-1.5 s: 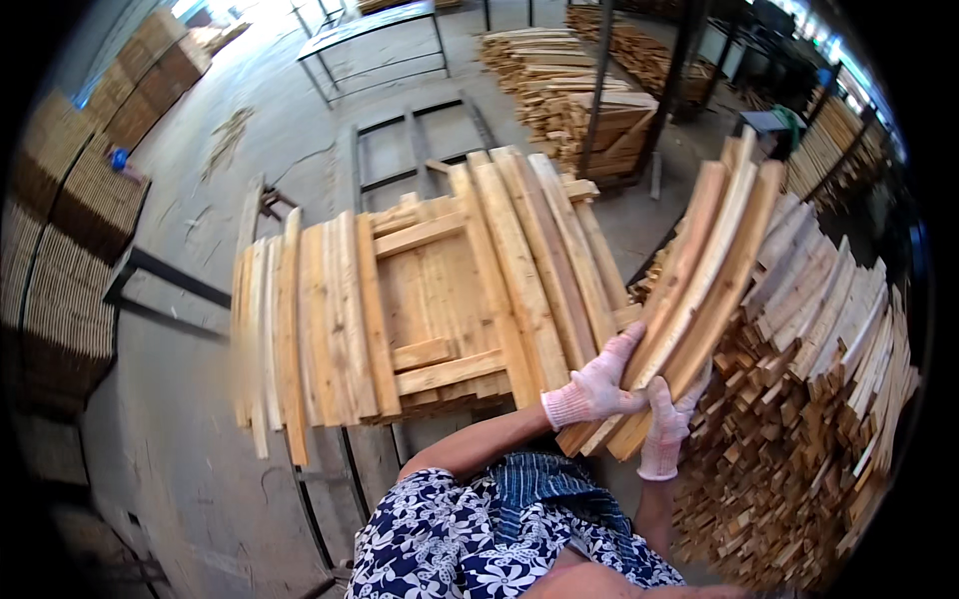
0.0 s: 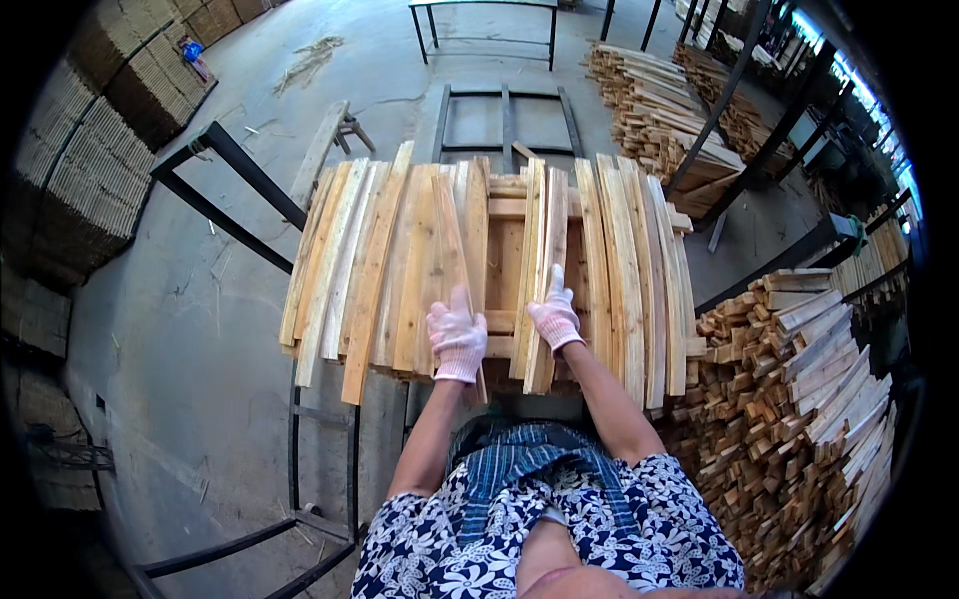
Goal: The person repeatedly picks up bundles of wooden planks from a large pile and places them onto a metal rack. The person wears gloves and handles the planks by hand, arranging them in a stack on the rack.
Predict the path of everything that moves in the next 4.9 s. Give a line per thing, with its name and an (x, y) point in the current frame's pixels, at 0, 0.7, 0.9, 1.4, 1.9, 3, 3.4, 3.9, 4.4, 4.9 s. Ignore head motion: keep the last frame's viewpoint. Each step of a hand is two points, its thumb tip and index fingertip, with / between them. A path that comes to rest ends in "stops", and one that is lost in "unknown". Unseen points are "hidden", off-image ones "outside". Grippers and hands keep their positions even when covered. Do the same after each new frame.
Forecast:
bundle of wooden planks: (502, 277) (508, 257) (459, 265) (498, 262) (485, 267) (479, 277) stops
long tan wooden plank: (375, 270) (375, 270) (375, 270) (375, 270) (375, 270) (472, 280) (597, 275) (524, 223) (422, 167) (408, 171)
long pale wooden planks: (330, 270) (330, 270) (330, 270) (330, 270) (330, 270) (333, 261) (353, 267) (365, 279) (341, 392) (399, 381)
left hand: (478, 316)/(459, 292) (493, 307)/(479, 271) (443, 313)/(423, 285) (538, 297)/(518, 269) (457, 284)/(442, 267) (332, 280)/(318, 259) (358, 282)/(347, 259) (370, 265)/(347, 248) (339, 384)/(350, 382) (406, 384)/(398, 367)
right hand: (533, 303)/(563, 264) (528, 291)/(551, 250) (471, 294)/(497, 257) (529, 289)/(535, 271) (514, 265)/(530, 249) (453, 277)/(459, 240) (595, 283)/(600, 262) (538, 263)/(535, 221) (438, 177)/(414, 166) (439, 182)/(416, 169)

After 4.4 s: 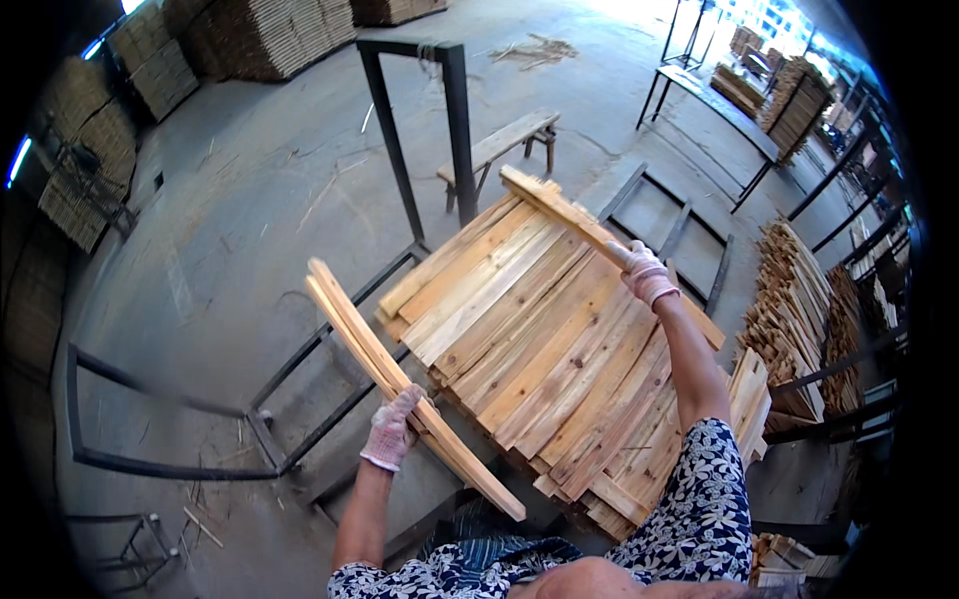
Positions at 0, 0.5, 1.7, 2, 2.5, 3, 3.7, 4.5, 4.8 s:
long pale wooden planks: (402, 392) (454, 414) (445, 418) (472, 400) (482, 412) (471, 406) (488, 342) (493, 370) (497, 362)
bundle of tan and brown planks: (746, 404) (746, 404) (746, 404) (746, 404) (746, 404) (746, 404) (746, 404) (746, 404) (695, 474)
left hand: (409, 389)/(420, 392) (461, 424)/(466, 405) (454, 422)/(451, 404) (468, 404)/(469, 392) (483, 438)/(491, 407) (473, 416)/(465, 389) (483, 374)/(463, 337) (506, 397)/(545, 360) (672, 478)/(678, 448)
right hand: (624, 270)/(612, 244) (622, 275)/(611, 247) (416, 262)/(436, 263) (430, 269)/(433, 253) (625, 389)/(648, 371) (613, 382)/(637, 366) (563, 443)/(563, 409) (618, 448)/(625, 430) (712, 493)/(722, 493)

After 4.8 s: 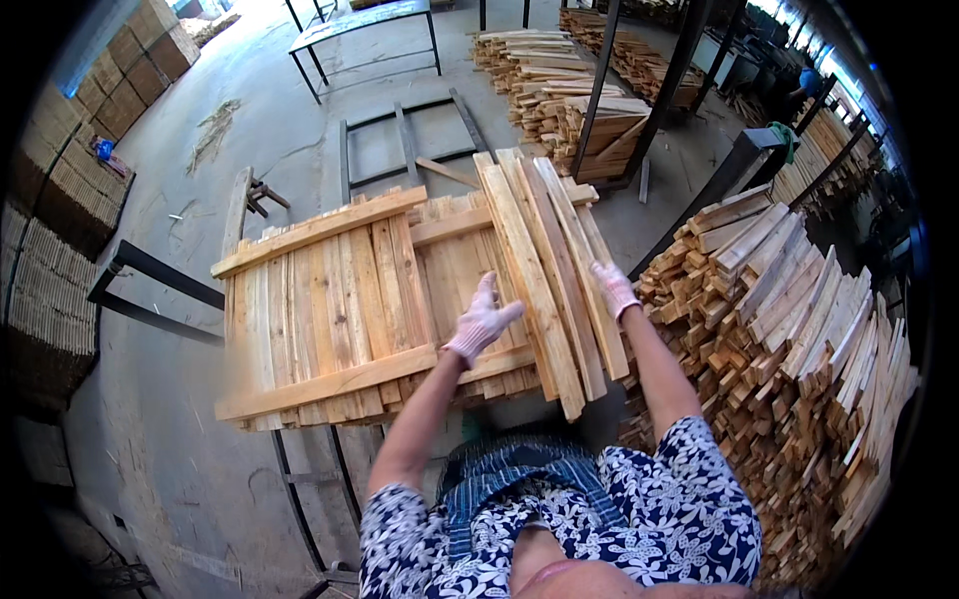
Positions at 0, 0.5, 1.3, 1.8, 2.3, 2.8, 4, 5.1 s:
bundle of tan and brown planks: (548, 273) (517, 276) (347, 298) hidden hidden hidden hidden (307, 356)
small bundle of narrow planks: hidden (877, 379) (877, 379) (877, 379) (870, 365) (891, 381) (880, 389) (508, 242)
small bundle of yellowish planks: hidden (889, 432) (889, 432) (889, 432) (884, 424) (884, 436) (852, 460) (764, 252)
left hand: (511, 306)/(496, 281) (493, 276)/(492, 272) (347, 313)/(321, 277) (801, 411)/(814, 381) (877, 398)/(875, 374) (895, 414)/(899, 386) (855, 423)/(868, 383) (532, 407)/(503, 338)
right hand: (587, 264)/(601, 252) (519, 290)/(551, 271) (566, 379)/(573, 345) unknown

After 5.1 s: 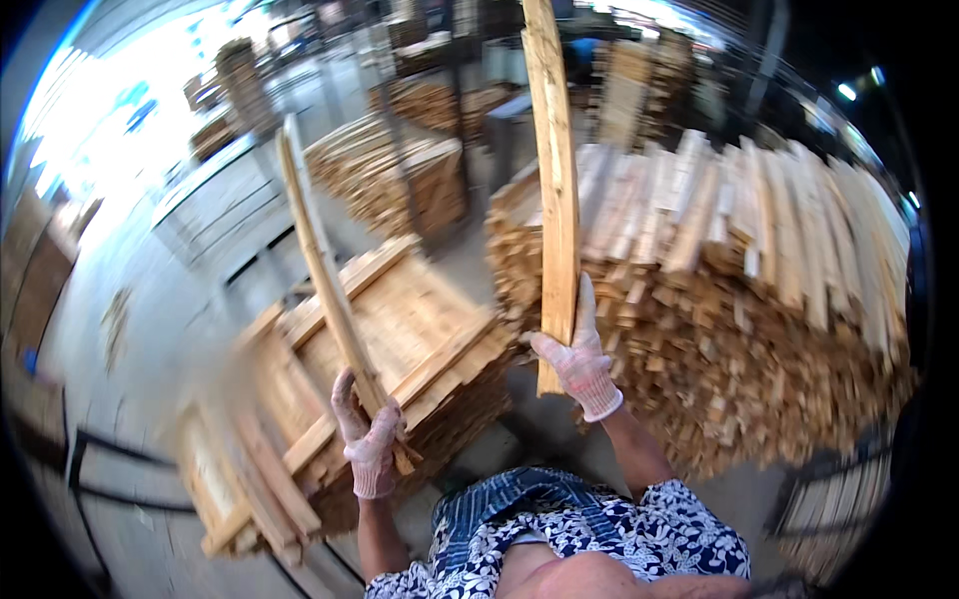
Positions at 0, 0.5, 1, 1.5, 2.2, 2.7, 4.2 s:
small bundle of narrow planks: (333, 299) (230, 448) (216, 466) (229, 458) stops
small bundle of yellowish planks: (557, 195) (287, 381) (272, 422) (280, 418) (250, 419) (256, 413) hidden
thin wooden plank: hidden hidden hidden hidden (317, 377) (368, 360) hidden
left hand: (393, 408)/(349, 367) (290, 511)/(249, 490) (273, 529)/(235, 514) (322, 466)/(301, 453) (314, 472)/(285, 459) (302, 478)/(271, 463) (664, 273)/(653, 254)
right hand: (541, 339)/(585, 277) (354, 459)/(350, 407) (326, 490)/(309, 443) (320, 457)/(316, 437) (370, 433)/(358, 398) (404, 394)/(404, 370) (759, 296)/(794, 284)

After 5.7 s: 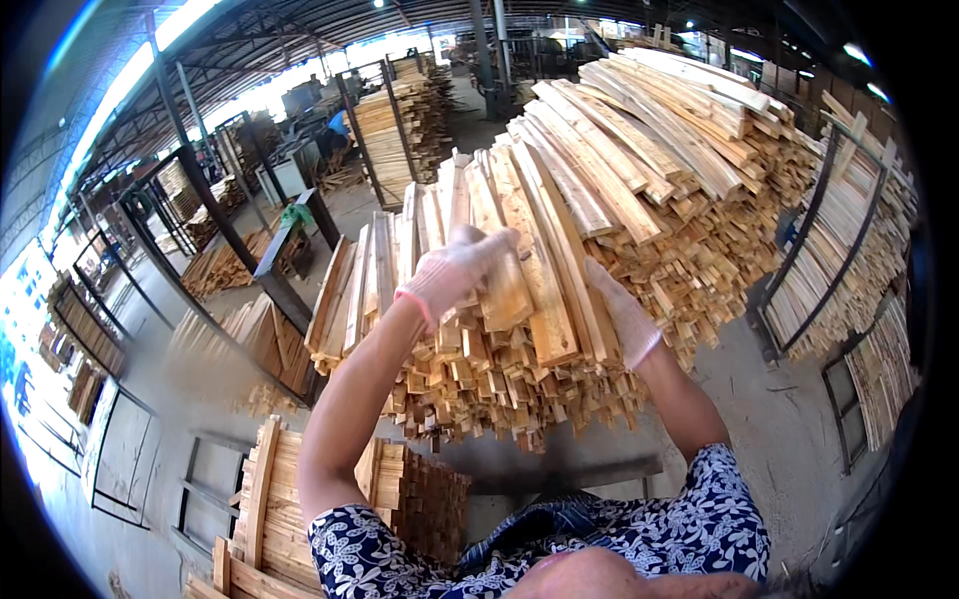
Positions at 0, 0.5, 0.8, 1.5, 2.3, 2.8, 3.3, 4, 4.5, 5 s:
large bundle of wooden planks: (542, 255) (527, 304) (521, 309) (205, 383) (197, 446) (310, 499) (296, 512) (302, 504) (302, 498) (313, 490)
left hand: (521, 249)/(486, 253) (562, 302)/(521, 287) (520, 359)/(481, 325) (261, 466)/(204, 432) (255, 484)/(226, 478) (306, 520)/(310, 532) (316, 562)/(292, 563) (308, 556)/(282, 559) (299, 578)/(273, 580) (290, 569)/(274, 572)
right hand: (586, 274)/(565, 273) (570, 330)/(547, 323) (530, 359)/(531, 334) (267, 459)/(242, 421) (236, 469)/(221, 452) (324, 469)/(326, 443) (279, 533)/(283, 506) (286, 526)/(282, 494) (306, 523)/(283, 505) (307, 568)/(293, 561)

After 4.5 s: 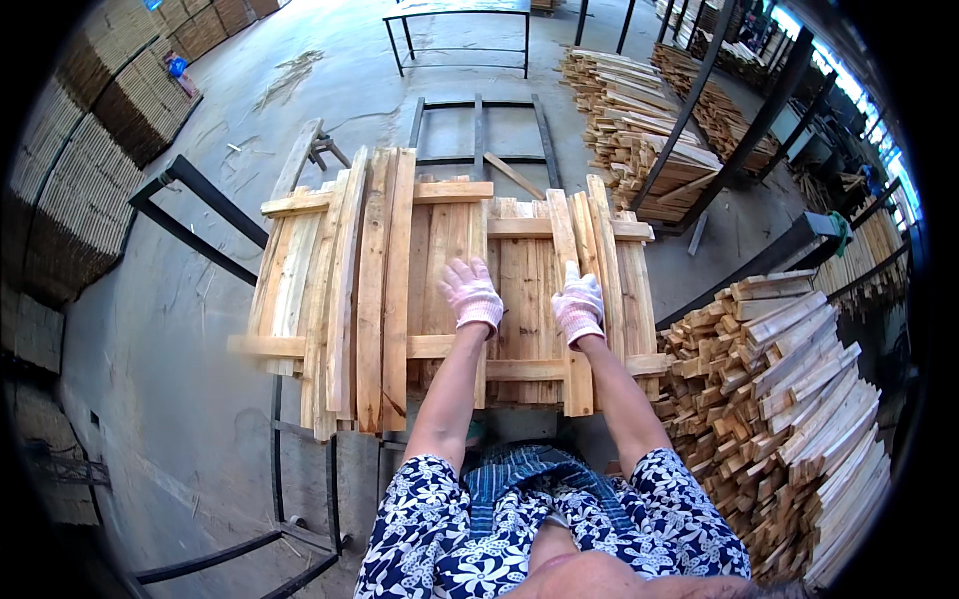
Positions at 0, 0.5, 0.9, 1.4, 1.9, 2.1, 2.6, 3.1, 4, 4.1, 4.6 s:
large bundle of wooden planks: (584, 285) (597, 298) (595, 301) (590, 305) (523, 297) stops
pale yellow wooden plank: (607, 262) (607, 262) (607, 262) (607, 262) (607, 262) (607, 262) (631, 298) (426, 303) hidden hidden hidden
pair of wooden planks: hidden hidden hidden hidden hidden (821, 374) (816, 347) (803, 339) (610, 294) (575, 290) (432, 294)
left hand: (484, 289)/(468, 257) (497, 284)/(480, 258) (623, 315)/(581, 279) (570, 303)/(553, 289) (548, 300)/(532, 278) (595, 287)/(588, 261) (643, 315)/(629, 276) (431, 310)/(429, 267) (590, 315)/(591, 271) (545, 310)/(550, 285) (421, 324)/(402, 276)
right hand: (558, 294)/(571, 264) (496, 295)/(500, 276) (620, 306)/(622, 300) (599, 303)/(610, 287) (520, 293)/(523, 277) (534, 300)/(540, 286) (790, 361)/(797, 359) (768, 349)/(783, 350) (567, 364)/(586, 331) (537, 371)/(553, 329) (759, 339)/(766, 336)

